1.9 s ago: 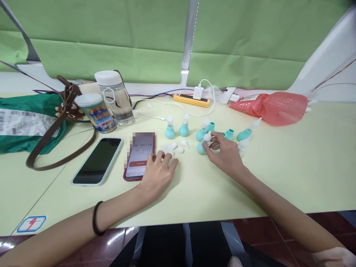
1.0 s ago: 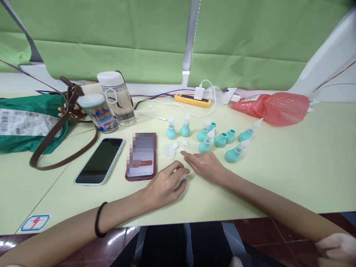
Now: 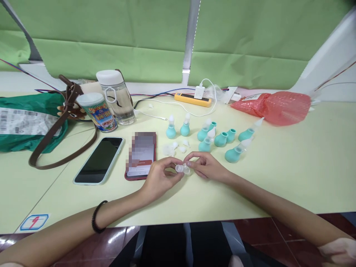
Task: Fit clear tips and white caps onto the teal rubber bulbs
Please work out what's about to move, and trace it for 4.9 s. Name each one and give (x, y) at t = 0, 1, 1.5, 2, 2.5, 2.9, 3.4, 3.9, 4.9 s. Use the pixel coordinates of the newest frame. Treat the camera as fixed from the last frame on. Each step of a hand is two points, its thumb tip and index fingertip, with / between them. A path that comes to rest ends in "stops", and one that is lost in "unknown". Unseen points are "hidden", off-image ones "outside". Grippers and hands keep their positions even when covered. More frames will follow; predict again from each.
teal rubber bulb: (221, 139) (221, 139) (221, 139) (221, 139) (221, 139) (220, 139) (219, 139) (224, 124) (194, 170)
clear plastic tip: (183, 169) (182, 167) (184, 168) (188, 172) (184, 173) (183, 172) (184, 172) (184, 168) (180, 159)
left hand: (184, 173)/(185, 166) (183, 172)/(182, 167) (182, 173)/(180, 177) (182, 179)/(188, 179) (184, 177)/(190, 170) (184, 176)/(188, 169) (185, 178)/(190, 168) (183, 173)/(185, 161) (182, 167)/(184, 150)
right hand: (187, 164)/(185, 166) (189, 173)/(182, 161) (188, 175)/(183, 160) (186, 176)/(190, 178) (216, 140)/(213, 141) (225, 136)/(223, 132) (229, 141)/(226, 139) (227, 129)/(228, 129) (186, 174)/(185, 166)

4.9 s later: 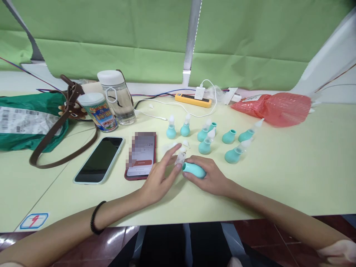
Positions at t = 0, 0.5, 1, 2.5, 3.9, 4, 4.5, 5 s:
teal rubber bulb: (194, 171) (195, 169) (194, 171) (198, 170) (205, 160) stops
clear plastic tip: (180, 159) (179, 161) (180, 164) (182, 168) (192, 151) (192, 151) (192, 150) (190, 156)
left hand: (182, 168)/(184, 151) (180, 165)/(185, 167) (184, 166)/(189, 172) (186, 169)/(192, 174) (177, 154)/(183, 144) (177, 154)/(183, 147) (175, 152)/(181, 150) (177, 157)/(181, 149)
right hand: (186, 174)/(185, 166) (186, 172)/(186, 166) (186, 174)/(186, 166) (189, 182)/(190, 173) (200, 167)/(202, 155) (200, 166)/(202, 155) (201, 166)/(203, 155) (194, 165)/(197, 158)

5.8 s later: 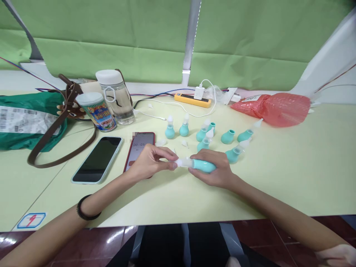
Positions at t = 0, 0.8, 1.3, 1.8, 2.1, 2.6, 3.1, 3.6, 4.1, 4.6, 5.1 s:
teal rubber bulb: (204, 166) (202, 171) (204, 171) (201, 168) (202, 163) (194, 159) (200, 163) (199, 162) (198, 159) stops
clear plastic tip: (188, 163) (187, 165) (187, 166) (187, 164) (188, 156) (200, 152) (205, 157) stops
clear plastic tip: hidden hidden hidden hidden hidden hidden (172, 153) (168, 154) (182, 168) (184, 179) (182, 175)
white cone cap: (179, 162) (180, 164) (180, 164) (179, 162) (181, 153) (204, 147) (208, 153) (207, 151) stops
left hand: (178, 167)/(179, 163) (179, 168)/(179, 167) (179, 168)/(180, 165) (180, 163)/(180, 160) (175, 155)/(180, 144) (166, 154)/(175, 147) (166, 151)/(174, 149) (164, 155)/(172, 149) (180, 173)/(183, 166) (168, 162)/(168, 162) (169, 159)/(169, 165)
right hand: (192, 168)/(191, 162) (193, 171)/(193, 164) (190, 173)/(190, 164) (187, 171)/(189, 162) (191, 164)/(190, 153) (197, 156)/(199, 143) (199, 151)/(205, 137) (202, 158)/(211, 153) (186, 177)/(186, 162) (186, 183)/(184, 178) (184, 181)/(182, 175)

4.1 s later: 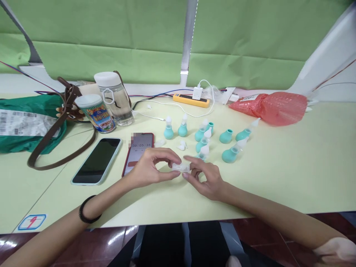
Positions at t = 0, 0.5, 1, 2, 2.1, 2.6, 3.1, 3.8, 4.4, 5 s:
clear plastic tip: (181, 168) (183, 178) (181, 175) (187, 170) (186, 171) (185, 172) (184, 172) (185, 173) (186, 175) (179, 167)
left hand: (179, 173)/(181, 166) (167, 162)/(168, 163) (168, 159)/(168, 165) (181, 173)/(191, 170) (180, 172)/(190, 168) (176, 179)/(191, 170) (184, 177)/(188, 169) (184, 178)/(186, 170) (183, 178)/(188, 170) (181, 172)/(183, 164)
right hand: (184, 177)/(185, 162) (184, 182)/(183, 178) (183, 180)/(181, 175) (185, 175)/(184, 171) (186, 175)/(184, 171) (186, 176)/(184, 172) (184, 177)/(183, 173) (187, 175)/(184, 170) (189, 178)/(186, 169) (230, 130)/(232, 123)

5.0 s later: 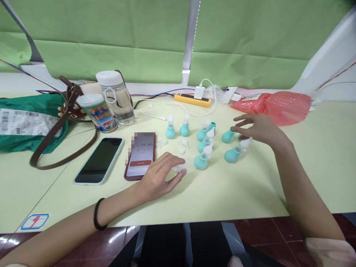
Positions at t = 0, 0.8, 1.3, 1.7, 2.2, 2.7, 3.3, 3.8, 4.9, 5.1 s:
teal rubber bulb: (228, 136) (243, 112) (212, 180) (206, 172) (201, 179) (194, 189) (193, 189) (189, 192) (193, 189) (193, 192)
clear plastic tip: (182, 168) (181, 164) (179, 161) (176, 160) (186, 174) (184, 187) (183, 185) hidden hidden hidden
left hand: (184, 172)/(187, 164) (184, 170)/(188, 159) (184, 169)/(178, 158) (180, 162)/(184, 174) (187, 182)/(193, 168) (178, 193)/(182, 185) (183, 171)/(174, 185) (184, 168)/(173, 189) (184, 176)/(178, 185) (186, 183)/(178, 191)
right hand: (233, 130)/(235, 123) (256, 115)/(262, 108) (213, 166)/(204, 164) (189, 181)/(196, 174) (191, 182)/(193, 182) (189, 193)/(192, 193) (187, 197)/(188, 195) (190, 190)/(187, 190) (186, 207)/(187, 198) (189, 214)/(191, 203)

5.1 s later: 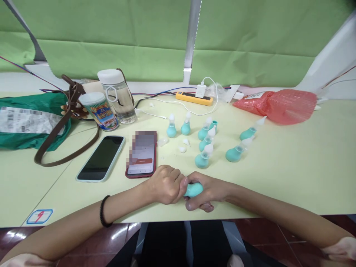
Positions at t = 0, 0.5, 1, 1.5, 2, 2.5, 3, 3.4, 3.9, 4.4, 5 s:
teal rubber bulb: (194, 190) (201, 198) (244, 170) (235, 184) (223, 184) (210, 170) (204, 174) (203, 175) (202, 179) (205, 175) (233, 185)
clear plastic tip: hidden hidden (240, 153) (226, 173) (211, 179) (194, 168) (192, 169) (191, 170) (190, 173) (192, 170) (228, 176)
white cone cap: (182, 149) (182, 149) (182, 149) (181, 150) (180, 152) (182, 167) (181, 168) (180, 167) (181, 173) (182, 169) (223, 171)
left hand: (186, 181)/(179, 189) (189, 196)/(187, 195) (172, 150)/(179, 140) (176, 158)/(191, 151) (180, 160)/(184, 157) (186, 177)/(188, 166) (188, 175)/(187, 169) (187, 176)/(186, 169) (185, 182)/(189, 172) (187, 179)/(189, 166) (171, 161)/(180, 155)
right hand: (189, 212)/(191, 201) (187, 189)/(188, 205) (250, 162)/(230, 169) (237, 181)/(223, 189) (221, 187)/(210, 192) (196, 175)/(199, 175) (193, 174)/(196, 170) (192, 175)/(194, 172) (190, 180)/(192, 180) (192, 178)/(187, 175) (226, 180)/(225, 176)

